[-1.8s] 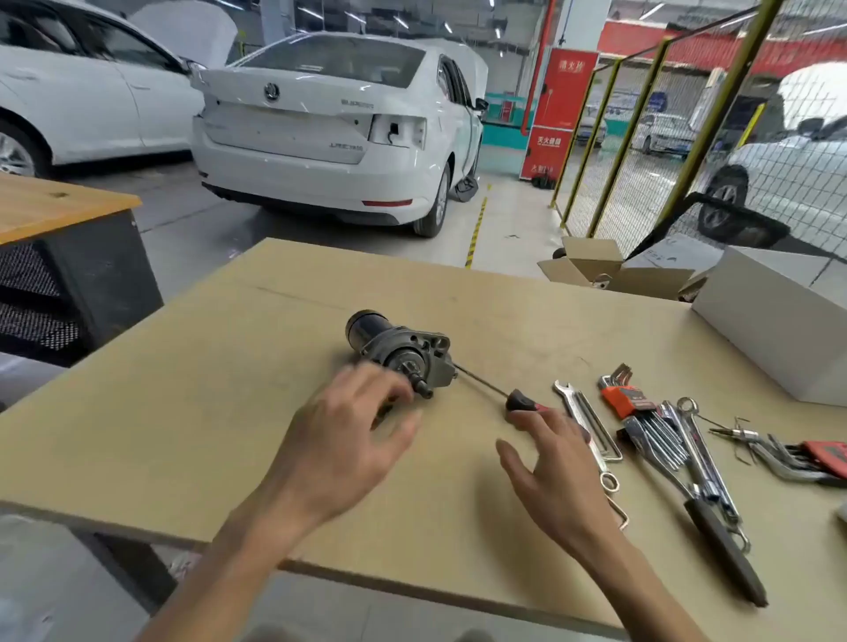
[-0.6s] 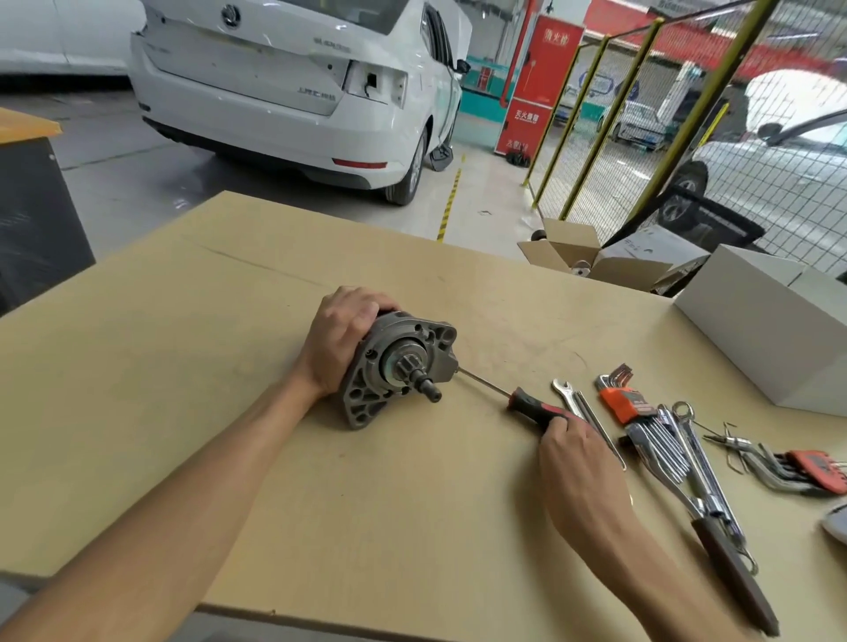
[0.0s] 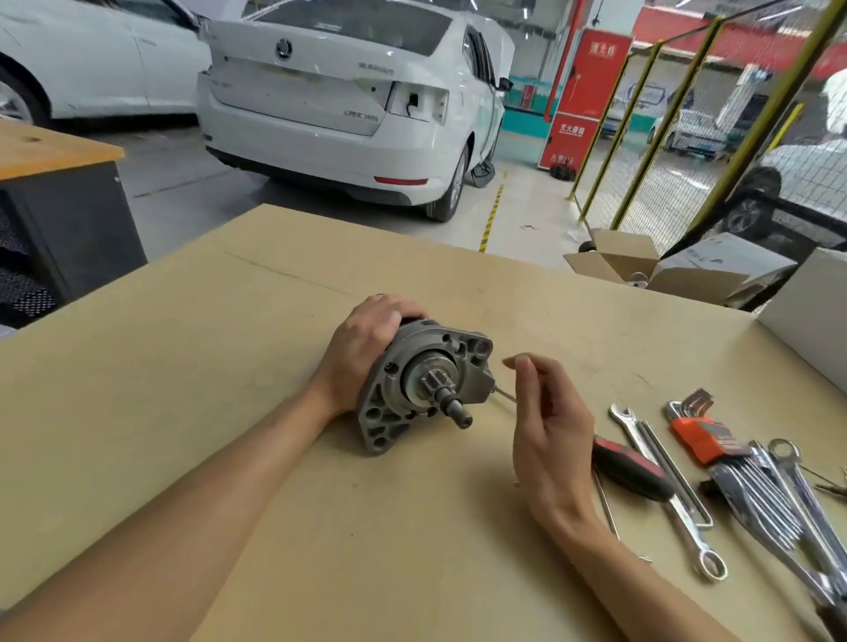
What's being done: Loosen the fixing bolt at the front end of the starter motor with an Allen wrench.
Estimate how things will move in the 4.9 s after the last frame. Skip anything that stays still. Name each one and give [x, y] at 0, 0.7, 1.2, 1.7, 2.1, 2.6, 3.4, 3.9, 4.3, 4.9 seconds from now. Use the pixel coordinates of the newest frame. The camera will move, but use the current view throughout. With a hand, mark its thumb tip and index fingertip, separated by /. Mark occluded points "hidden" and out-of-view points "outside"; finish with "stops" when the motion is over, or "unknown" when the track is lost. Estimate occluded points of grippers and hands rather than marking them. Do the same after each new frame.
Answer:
starter motor with black body and grey flange: [416, 375] [407, 382] [399, 384] [400, 384] [404, 392] [369, 388] stops
silver L-shaped Allen wrench: hidden [523, 426] [541, 397] [508, 401] [469, 406] [520, 415] [519, 404] [517, 409] [523, 414] [528, 415]
left hand: [398, 312]/[424, 325] [385, 327]/[399, 331] [381, 336]/[381, 344] [394, 337]/[397, 334] [422, 342]/[428, 323] [479, 401]/[468, 390] [468, 386]/[458, 382] [472, 387]/[457, 383] stops
right hand: [520, 363]/[500, 366] [525, 366]/[505, 381] [526, 401]/[539, 407] [496, 387]/[488, 364] [472, 405]/[474, 383] [511, 388]/[518, 350] [540, 376]/[586, 446] [542, 381]/[593, 446] [540, 378]/[537, 461] [567, 364]/[551, 466]

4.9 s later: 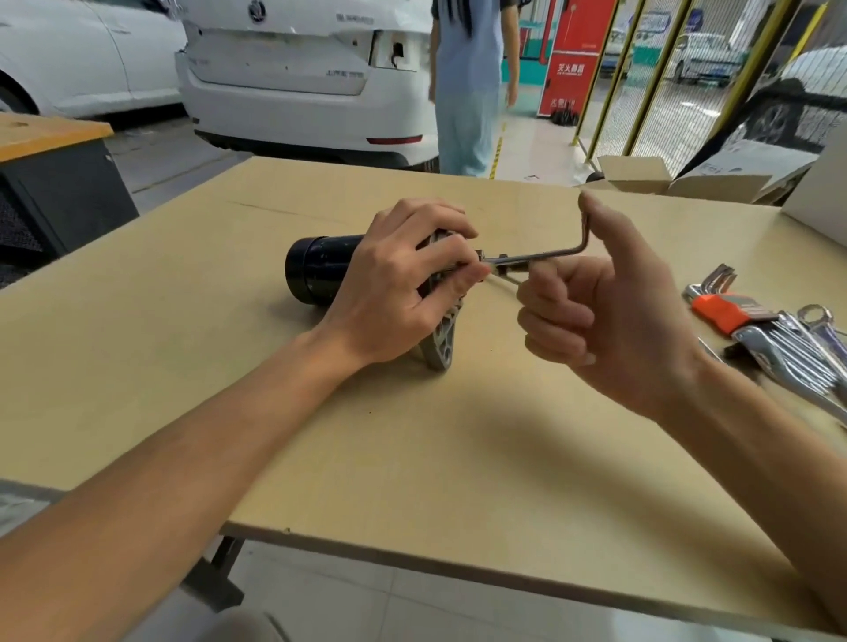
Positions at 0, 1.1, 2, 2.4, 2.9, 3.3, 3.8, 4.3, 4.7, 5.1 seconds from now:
starter motor with black body and grey flange: [371, 275] [373, 278] [388, 278] [391, 278] [379, 277] stops
silver L-shaped Allen wrench: [535, 258] [531, 285] [512, 265] [522, 264] [529, 259] [527, 254] [523, 262] [527, 257] [523, 267] [525, 268]
left hand: [476, 259]/[459, 265] [481, 270]/[462, 271] [481, 281]/[457, 248] [485, 277]/[458, 253] [482, 266]/[473, 263] [480, 260]/[471, 261] [486, 260]/[471, 269] [483, 257]/[465, 267] [486, 264]/[466, 270] [484, 268]/[464, 273]
right hand: [572, 200]/[562, 301] [530, 296]/[501, 306] [551, 227]/[564, 292] [555, 231]/[544, 293] [564, 230]/[529, 282] [583, 230]/[556, 284] [568, 240]/[548, 285] [561, 240]/[587, 297] [558, 253]/[594, 282] [557, 246]/[555, 310]

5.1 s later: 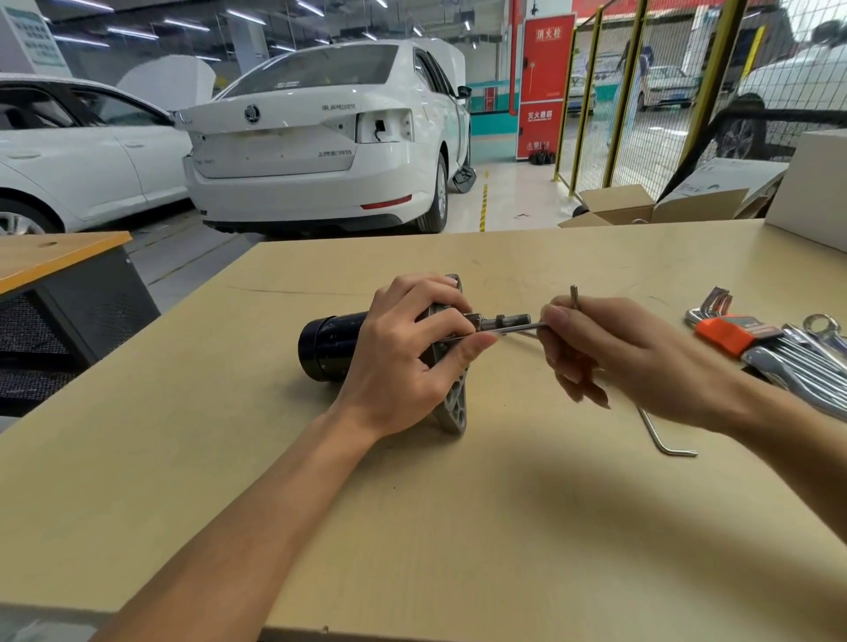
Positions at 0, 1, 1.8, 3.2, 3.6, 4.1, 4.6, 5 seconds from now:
silver L-shaped Allen wrench: [523, 327] [517, 309] [516, 310] [528, 316] [525, 313] stops
right hand: [548, 303]/[558, 362] [544, 309]/[547, 341] [553, 307]/[560, 358] [563, 289]/[564, 340] [567, 323]/[537, 314] [553, 301]/[559, 399] [559, 280]/[580, 347] [557, 289]/[595, 367]

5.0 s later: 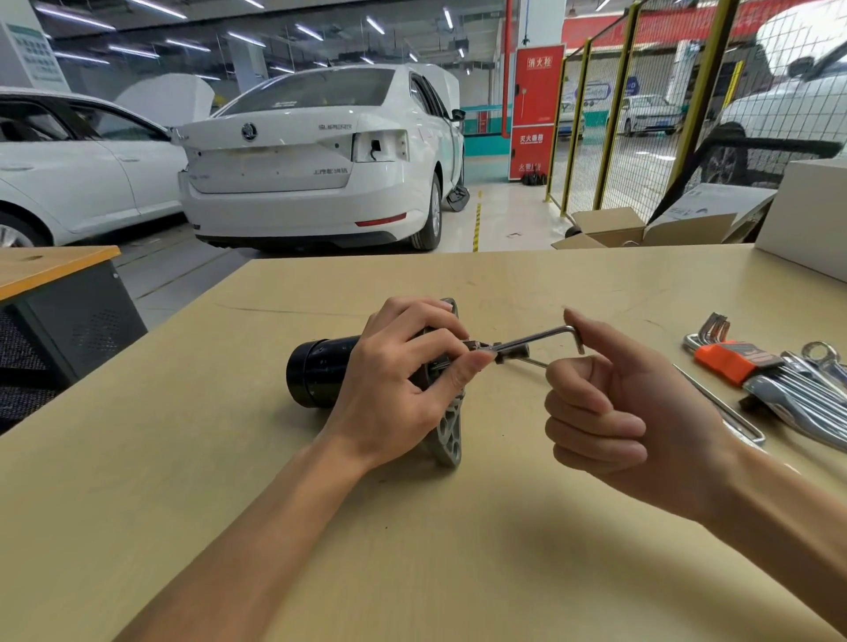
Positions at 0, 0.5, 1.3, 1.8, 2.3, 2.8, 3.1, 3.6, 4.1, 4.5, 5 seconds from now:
silver L-shaped Allen wrench: [525, 340] [521, 361] [522, 348] [522, 346] [527, 353] [518, 355] [520, 349] [515, 343] [521, 340] [519, 349] [525, 348]
right hand: [559, 318]/[601, 403] [550, 341]/[591, 384] [560, 306]/[578, 395] [561, 352]/[531, 372] [579, 310]/[563, 360] [550, 331]/[547, 376] [585, 303]/[551, 373] [565, 323]/[536, 338] [554, 308]/[583, 394] [546, 321]/[559, 376] [583, 302]/[541, 385]

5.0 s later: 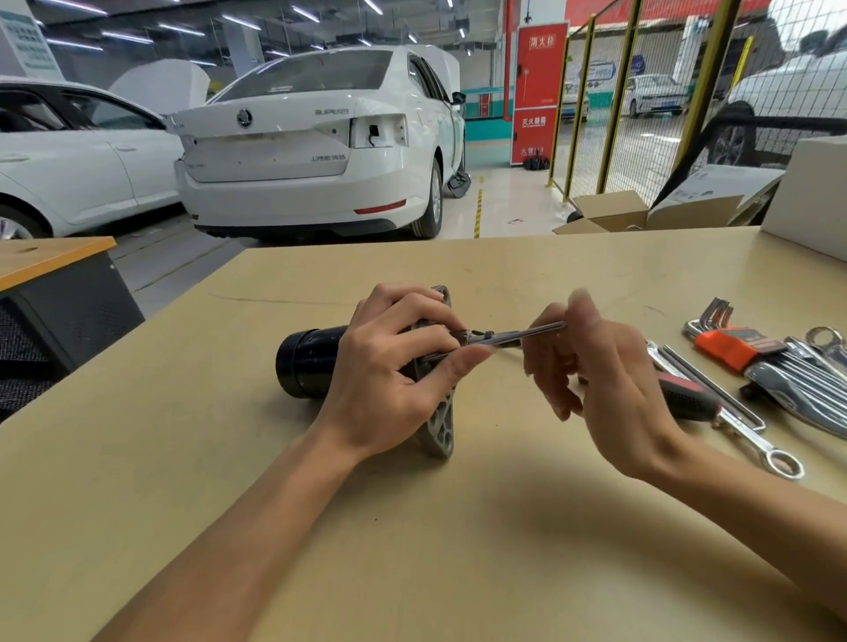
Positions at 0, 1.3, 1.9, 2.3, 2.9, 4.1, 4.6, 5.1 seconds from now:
silver L-shaped Allen wrench: [515, 336] [508, 332] [511, 335] [515, 327] [510, 318] [509, 335] [516, 338] [519, 337]
right hand: [575, 288]/[533, 374] [545, 297]/[561, 370] [560, 293]/[530, 352] [573, 320]/[547, 369] [544, 289]/[558, 399] [542, 309]/[542, 342] [554, 329]/[523, 357] [543, 323]/[513, 334]

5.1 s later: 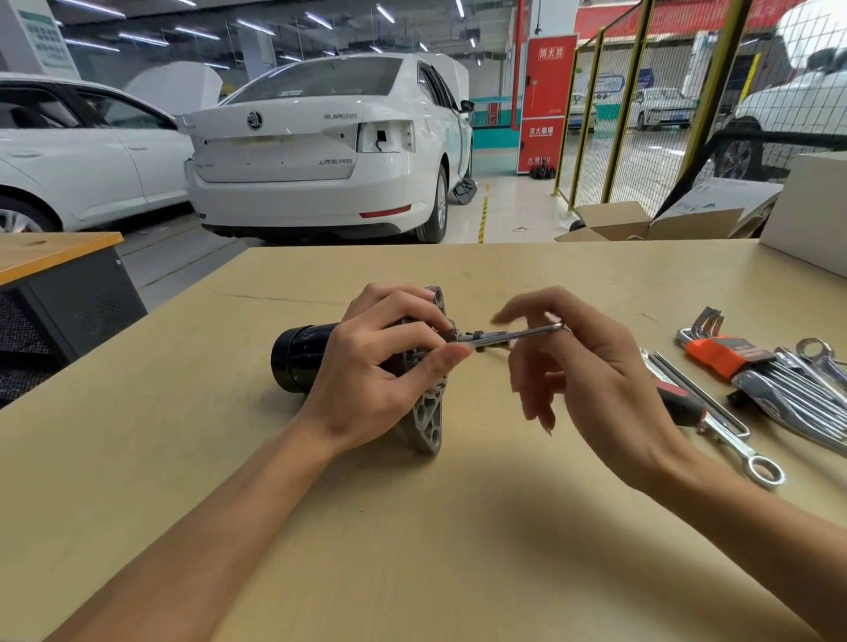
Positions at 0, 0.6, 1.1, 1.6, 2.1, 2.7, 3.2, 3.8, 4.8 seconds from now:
left hand: [460, 337]/[446, 348] [457, 336]/[445, 347] [460, 339]/[440, 340] [455, 337]/[448, 338] [454, 336]/[443, 340] [465, 343]/[463, 344] [463, 346]/[457, 345] [457, 339]/[451, 344] [463, 342]/[447, 339]
right hand: [530, 323]/[499, 333] [538, 304]/[532, 375] [532, 307]/[508, 373] [518, 308]/[501, 327] [549, 348]/[517, 371] [544, 315]/[522, 345] [531, 305]/[540, 368] [522, 308]/[517, 333] [548, 297]/[519, 325]

